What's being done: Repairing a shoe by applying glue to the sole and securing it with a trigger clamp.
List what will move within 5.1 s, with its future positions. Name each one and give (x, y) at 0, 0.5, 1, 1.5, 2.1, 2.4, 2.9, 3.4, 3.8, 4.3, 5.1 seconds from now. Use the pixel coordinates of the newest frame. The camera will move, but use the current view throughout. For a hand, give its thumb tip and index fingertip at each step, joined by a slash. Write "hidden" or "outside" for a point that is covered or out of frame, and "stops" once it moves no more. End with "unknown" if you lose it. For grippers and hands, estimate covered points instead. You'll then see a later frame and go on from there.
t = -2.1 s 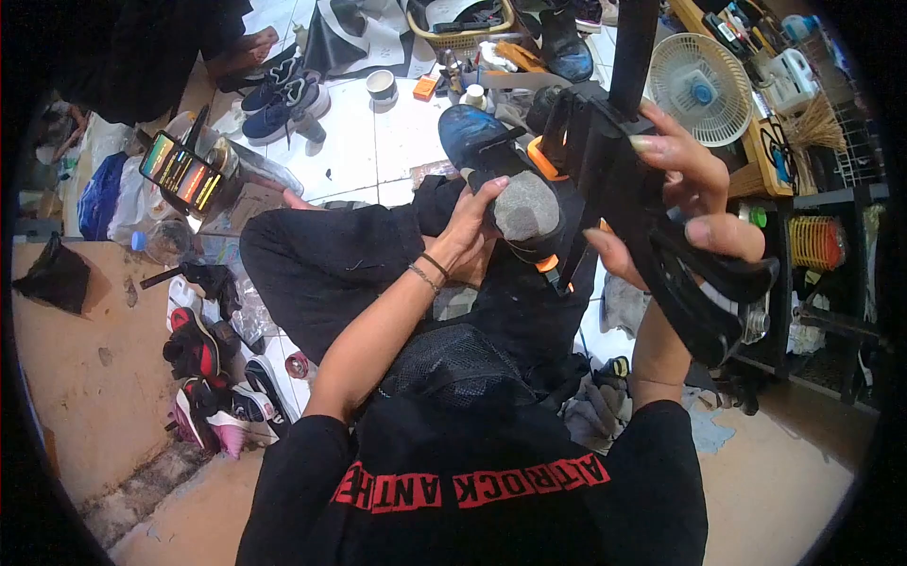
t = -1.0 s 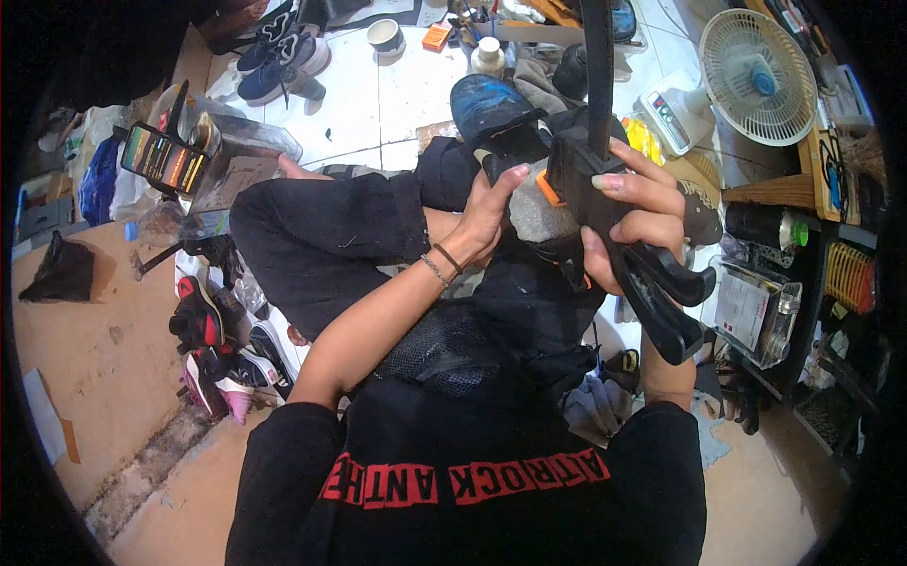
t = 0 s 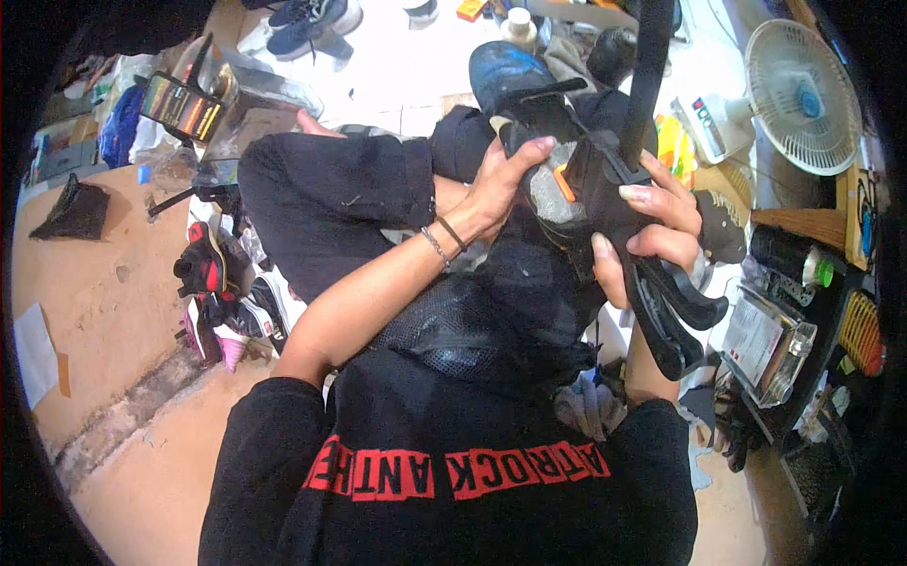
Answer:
black trigger bar clamp with orange pads: (614, 191) (624, 183) (627, 168) (616, 167) (603, 176) (606, 171) (631, 175) (535, 155) (465, 165) (405, 154) (154, 207)
blue and black Nike shoe: (533, 130) (540, 123) (542, 123) (542, 124) (540, 127) (544, 122) (576, 152) (552, 99) (501, 75) (283, 87) (378, 64)
left hand: (547, 138)/(550, 129) (552, 124)/(557, 121) (559, 131)/(559, 122) (554, 127)/(560, 123) (537, 113)/(563, 124) (541, 116)/(564, 125) (569, 125)/(571, 125) (542, 109)/(576, 120) (453, 100)/(531, 86) (395, 146)/(437, 57) (372, 119)/(434, 77)
right hand: (598, 231)/(633, 233) (670, 427)/(709, 287) (685, 405)/(666, 327) (684, 414)/(659, 328) (677, 424)/(653, 333) (682, 413)/(647, 320) (677, 383)/(664, 303) (599, 355)/(594, 224) (646, 563)/(716, 454) unknown

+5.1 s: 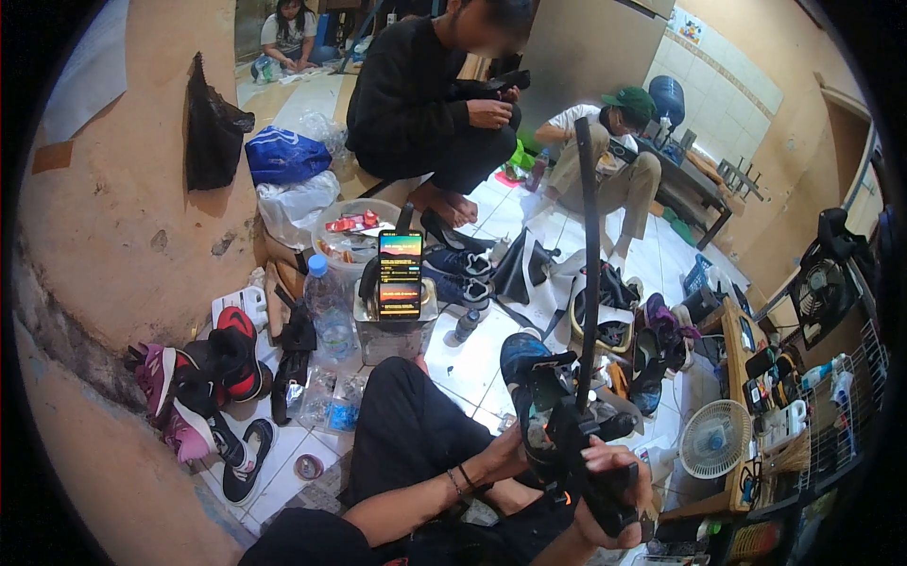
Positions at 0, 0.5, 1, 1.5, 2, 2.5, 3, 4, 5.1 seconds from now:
black trigger bar clamp with orange pads: (574, 432) (575, 427) (577, 417) (576, 415) (580, 422) (573, 415) (572, 416) (569, 409) (571, 426)
left hand: (521, 425)/(552, 419) (525, 421)/(552, 419) (520, 419)/(545, 417) (519, 418)/(542, 417) (525, 432)/(552, 434) (527, 429)/(555, 433) (533, 425)/(556, 420) (527, 432)/(556, 428) (515, 447)/(549, 433)
right hand: (633, 529)/(619, 452) (638, 515)/(625, 438) (635, 499)/(624, 428) (634, 493)/(621, 425) (625, 500)/(600, 472) (624, 486)/(602, 457) (635, 480)/(615, 444) (634, 468)/(612, 448) (632, 495)/(598, 485)

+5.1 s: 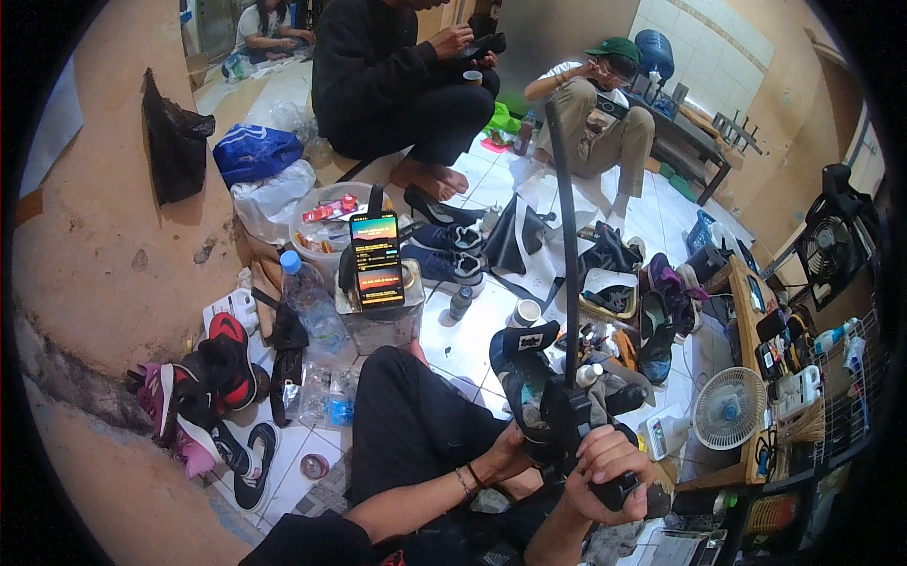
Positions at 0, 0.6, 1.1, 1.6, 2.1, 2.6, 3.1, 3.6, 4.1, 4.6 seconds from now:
black trigger bar clamp with orange pads: (570, 413) (570, 395) (569, 406) (564, 401) (579, 405) (558, 417) (544, 468) (540, 486) (588, 487) (566, 490)
blue and black Nike shoe: (527, 385) (523, 380) (519, 382) (526, 384) (538, 390) (534, 390) (594, 424) (592, 428) (570, 407) (546, 424)
left hand: (517, 432)/(553, 412) (507, 420)/(550, 413) (507, 427)/(549, 412) (513, 422)/(556, 412) (526, 427)/(558, 414) (511, 429)/(548, 432) (533, 426)/(618, 434) (556, 456)/(606, 444) (535, 437)/(581, 399) (528, 453)/(570, 413)
right hand: (640, 489)/(602, 478) (640, 475)/(605, 446) (641, 499)/(604, 465) (637, 497)/(604, 455) (641, 492)/(608, 460) (568, 547)/(554, 455) outside outside outside outside

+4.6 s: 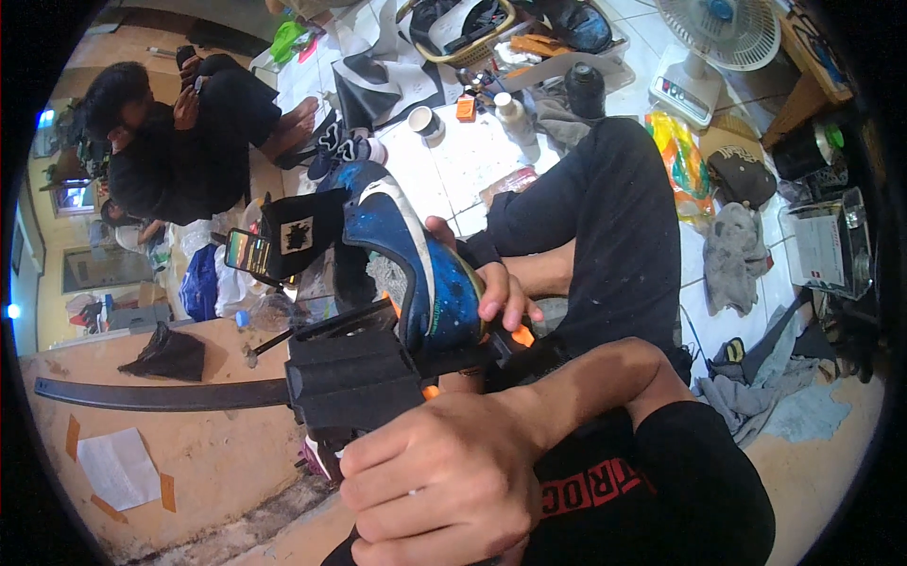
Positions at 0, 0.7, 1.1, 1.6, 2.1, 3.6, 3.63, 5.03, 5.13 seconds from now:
black trigger bar clamp with orange pads: (354, 379) (291, 361) (387, 265) (358, 165) (271, 204) (254, 287) (250, 273) outside outside
blue and black Nike shoe: (407, 255) (382, 229) (386, 178) (373, 140) (384, 139) (394, 169) (387, 170) (346, 155) (317, 170)
left hand: (418, 301)/(436, 209) (285, 224)/(318, 118) (511, 258)/(514, 160) (470, 227)/(484, 113) (452, 231)/(502, 115) (438, 279)/(528, 182) (434, 273)/(525, 176) (400, 257)/(439, 144) (395, 265)/(387, 147)
right hand: outside/(362, 536) outside/(358, 443) (771, 469)/(615, 378) (737, 512)/(581, 149) unknown

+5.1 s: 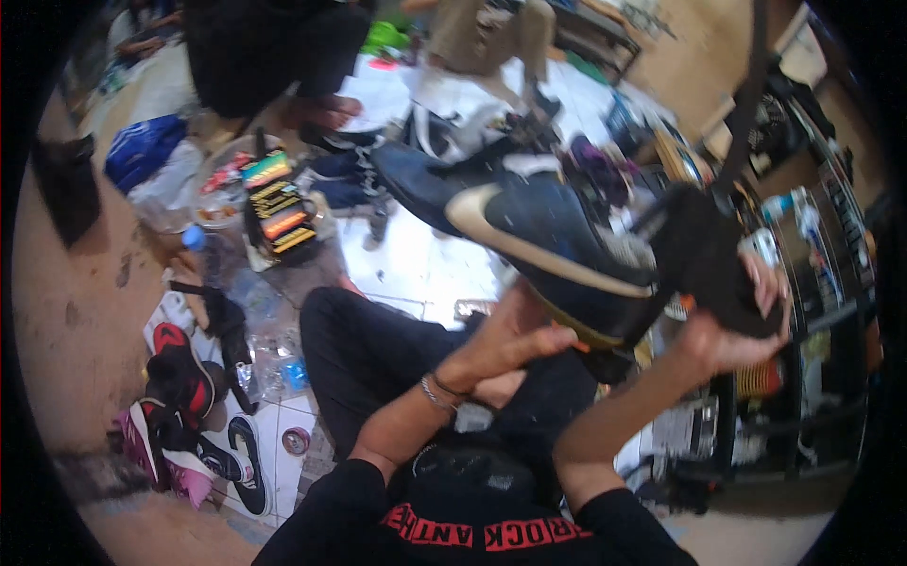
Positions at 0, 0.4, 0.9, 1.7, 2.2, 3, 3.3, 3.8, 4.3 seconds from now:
black trigger bar clamp with orange pads: (699, 238) (690, 241) (692, 259) (703, 274) (700, 267) (700, 283) (673, 301) (538, 334) (576, 335)
blue and black Nike shoe: (524, 233) (543, 235) (549, 244) (570, 251) (559, 254) (582, 272) (584, 280) (501, 308) (499, 307)
left hand: (573, 339)/(574, 267) (582, 338)/(569, 263) (533, 276)/(555, 295) (566, 332)/(573, 311) (549, 311)/(547, 306) (411, 218)/(422, 227) (470, 243)/(486, 234) (481, 267)/(489, 263) (474, 273)/(474, 256)
right hand: (788, 318)/(782, 309) (771, 306)/(759, 292) (776, 337)/(766, 320) (799, 403)/(790, 364) (807, 401)/(799, 354) (798, 404)/(792, 360) (775, 422)/(755, 388) (637, 455)/(582, 401) (673, 420)/(624, 373)

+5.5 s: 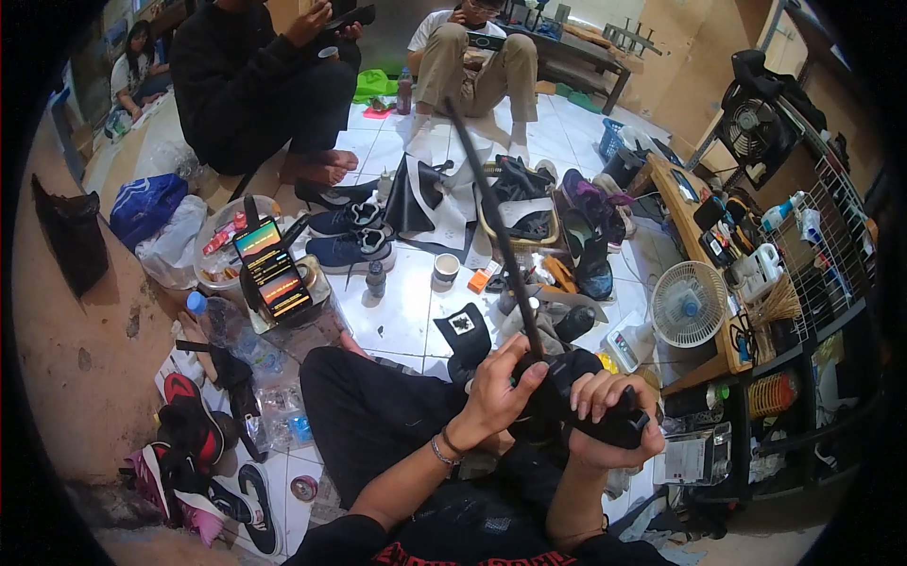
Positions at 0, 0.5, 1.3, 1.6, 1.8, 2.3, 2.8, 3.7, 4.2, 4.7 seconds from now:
black trigger bar clamp with orange pads: (553, 385) (534, 382) (511, 379) (497, 373) (495, 370) (493, 365) (501, 369) (503, 371) (505, 366) (514, 357)
blue and black Nike shoe: (489, 371) (485, 378) (467, 362) (455, 362) (444, 368) (444, 363) (450, 364) (459, 365) (456, 369) (480, 374)
left hand: (549, 367)/(537, 348) (546, 374)/(528, 362) (498, 342)/(517, 355) (485, 338)/(510, 353) (487, 333)/(510, 350) (488, 329)/(504, 346) (495, 332)/(512, 346) (494, 332)/(512, 346) (498, 332)/(517, 343) (483, 327)/(506, 341)
right hand: (660, 426)/(612, 401) (626, 423)/(567, 377) (558, 431)/(537, 407) (541, 419)/(524, 406) (552, 399)/(521, 385) (566, 384)/(522, 377) (566, 382)/(528, 382) (546, 384)/(521, 385) (570, 385)/(529, 386) (629, 348)/(567, 322)

